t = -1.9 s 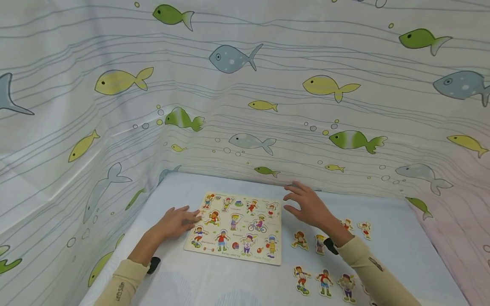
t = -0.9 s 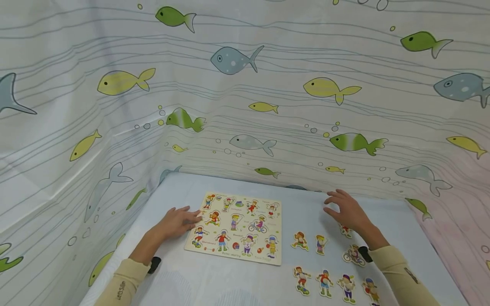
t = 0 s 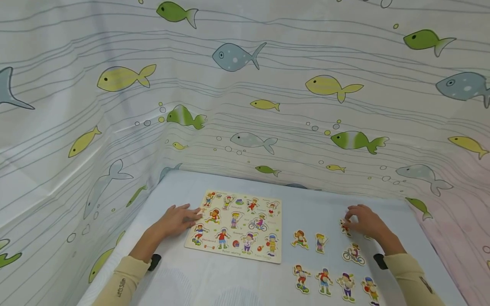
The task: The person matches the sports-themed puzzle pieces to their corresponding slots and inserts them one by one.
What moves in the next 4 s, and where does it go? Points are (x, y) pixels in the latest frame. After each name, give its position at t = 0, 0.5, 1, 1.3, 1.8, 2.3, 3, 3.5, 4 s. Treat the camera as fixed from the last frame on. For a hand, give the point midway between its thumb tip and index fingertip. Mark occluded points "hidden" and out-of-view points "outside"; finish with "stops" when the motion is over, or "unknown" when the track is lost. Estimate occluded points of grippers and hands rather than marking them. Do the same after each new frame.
soccer player puzzle piece: (345, 226) (345, 226) (345, 226) (343, 225) (337, 220) (330, 216) (313, 212) (296, 207) (283, 206)
right hand: (342, 226) (345, 229) (345, 228) (344, 227) (337, 220) (329, 217) (311, 213) (293, 207) (281, 206)

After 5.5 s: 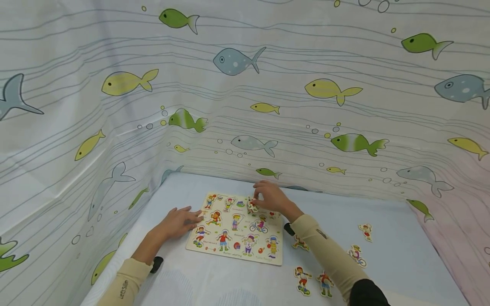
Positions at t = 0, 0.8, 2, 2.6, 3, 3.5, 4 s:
right hand: (250, 203) (249, 207) (250, 207) (259, 204) (265, 203) (279, 204) (303, 204)

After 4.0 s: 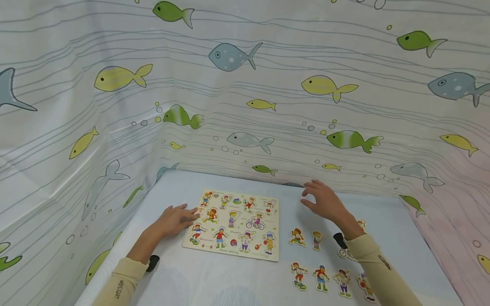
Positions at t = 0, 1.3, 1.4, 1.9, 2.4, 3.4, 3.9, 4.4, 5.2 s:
puzzle piece of child in red shorts: (361, 226) (361, 226) (361, 226) (361, 226) (360, 226) (358, 225) (353, 219) (344, 214) (319, 209)
right hand: (299, 201) (345, 215) (347, 217) (355, 227) (358, 229) (358, 229) (352, 221) (341, 216) (317, 210)

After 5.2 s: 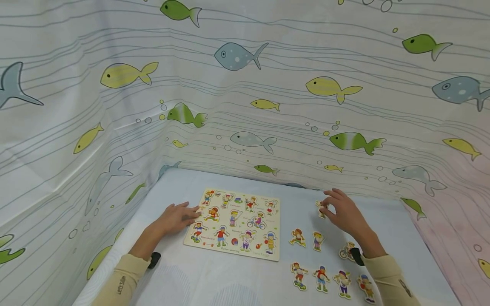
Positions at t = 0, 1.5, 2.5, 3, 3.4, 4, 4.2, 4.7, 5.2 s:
puzzle piece of child in red shorts: (322, 209) (284, 207) (270, 206) stops
right hand: (318, 211) (278, 208) (265, 207) (265, 209) (265, 209) (270, 208) (271, 209) (276, 216) (281, 226)

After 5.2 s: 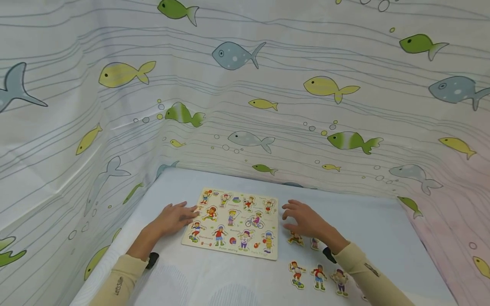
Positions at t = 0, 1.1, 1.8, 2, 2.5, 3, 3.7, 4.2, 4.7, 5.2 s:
running child puzzle piece: (296, 237) (296, 235) (295, 235) (291, 233) (274, 225) (254, 218) (233, 214) (214, 212) (209, 213) (210, 213)
right hand: (279, 225) (292, 240) (291, 238) (287, 235) (270, 228) (252, 219) (227, 215) (213, 214) (206, 214) (205, 215)

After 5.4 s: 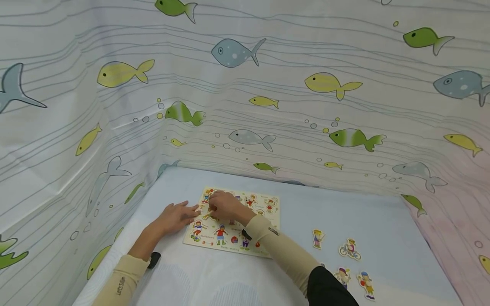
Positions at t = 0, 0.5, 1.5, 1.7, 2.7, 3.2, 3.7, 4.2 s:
right hand: (206, 214) (205, 214) (205, 214) (206, 214) (208, 214) (220, 209) (229, 212) (245, 214)

